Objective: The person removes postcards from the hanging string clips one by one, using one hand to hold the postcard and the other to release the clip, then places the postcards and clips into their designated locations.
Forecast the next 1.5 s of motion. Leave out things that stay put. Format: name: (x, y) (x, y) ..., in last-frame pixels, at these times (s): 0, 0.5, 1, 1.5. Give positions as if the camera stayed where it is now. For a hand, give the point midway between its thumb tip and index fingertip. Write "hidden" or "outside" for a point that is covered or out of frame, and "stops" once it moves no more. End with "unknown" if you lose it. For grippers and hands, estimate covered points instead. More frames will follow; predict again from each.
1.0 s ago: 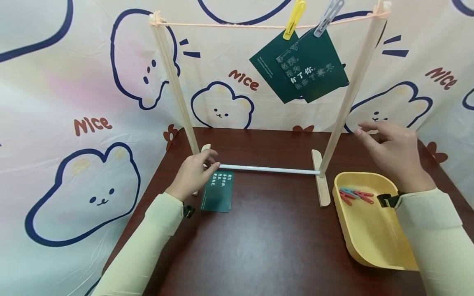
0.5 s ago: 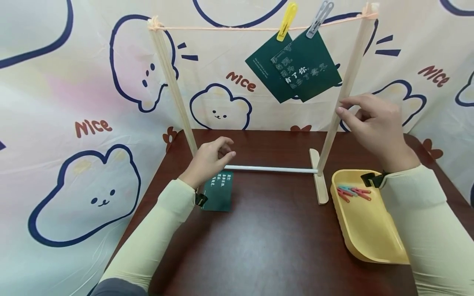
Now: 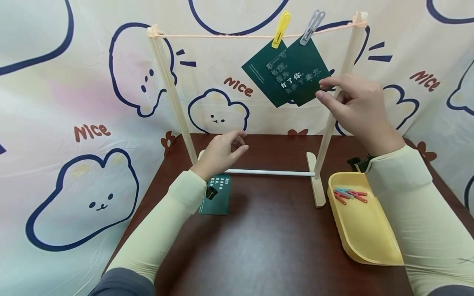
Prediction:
left hand: (243, 143) (252, 133) (260, 124) (261, 109)
right hand: (314, 90) (299, 68) (292, 49) (285, 27)

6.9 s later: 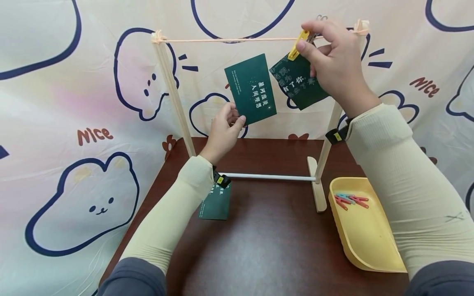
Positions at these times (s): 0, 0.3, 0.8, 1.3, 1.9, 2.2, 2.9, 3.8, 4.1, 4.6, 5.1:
green postcard with two lines of white text: (251, 89) (250, 91) (246, 98) (245, 102) (241, 105) (237, 109) (230, 114) (223, 120) (222, 123) (219, 127) (216, 136)
yellow clothespin: (299, 45) (301, 51) (306, 57) (308, 59) (314, 68) (319, 72) (319, 84) (328, 93) (330, 94) (335, 104) (335, 110)
left hand: (240, 112) (238, 114) (233, 117) (230, 120) (226, 123) (222, 126) (216, 132) (209, 137) (209, 139) (205, 144) (202, 151)
right hand: (295, 33) (298, 41) (305, 45) (306, 51) (313, 59) (318, 65) (319, 76) (330, 85) (329, 89) (332, 99) (334, 104)

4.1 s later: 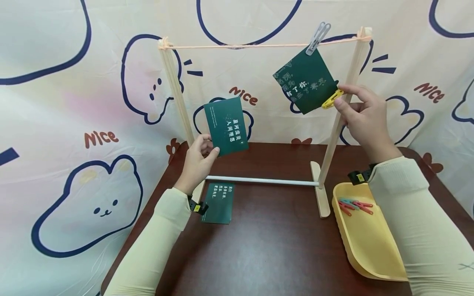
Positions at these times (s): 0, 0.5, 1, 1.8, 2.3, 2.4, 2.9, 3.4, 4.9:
green postcard with two lines of white text: (226, 127) (222, 130) (219, 139) (214, 151) (212, 159) (212, 162) (212, 172) (213, 181) (217, 201)
yellow clothespin: (333, 99) (338, 108) (338, 114) (340, 122) (342, 128) (343, 129) (346, 140) (348, 148) (366, 169)
left hand: (212, 143) (209, 147) (206, 154) (199, 164) (196, 169) (196, 171) (195, 181) (195, 189) (201, 205)
right hand: (332, 93) (335, 103) (337, 109) (339, 118) (341, 123) (342, 125) (346, 134) (349, 142) (365, 163)

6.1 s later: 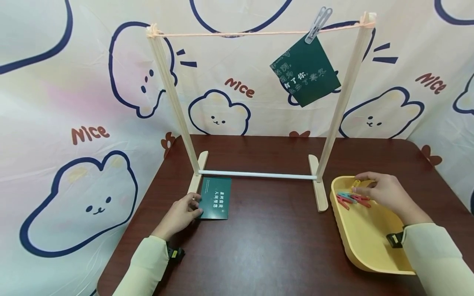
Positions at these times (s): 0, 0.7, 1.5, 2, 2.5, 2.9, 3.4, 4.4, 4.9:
left hand: (198, 204) (197, 206) (196, 206) (192, 194) (195, 179) (200, 161) (207, 151) (228, 134) (245, 123)
right hand: (348, 185) (352, 188) (352, 187) (351, 179) (352, 160) (354, 137) (352, 119) (344, 93) (341, 67)

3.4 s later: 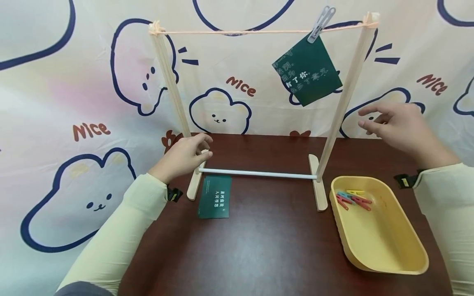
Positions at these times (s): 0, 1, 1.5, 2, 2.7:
left hand: (208, 149) (229, 132) (246, 122) (262, 122) (282, 110)
right hand: (353, 119) (346, 93) (344, 67) (334, 47) (330, 20)

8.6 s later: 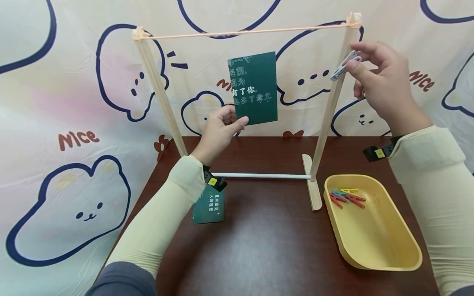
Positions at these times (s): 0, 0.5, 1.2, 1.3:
green postcard with outlined characters: (253, 89) (243, 97) (225, 112) (223, 115)
gray clothespin: (345, 65) (354, 81) (369, 103) (369, 105)
left hand: (242, 117) (232, 123) (215, 135) (213, 137)
right hand: (344, 54) (354, 70) (369, 95) (371, 97)

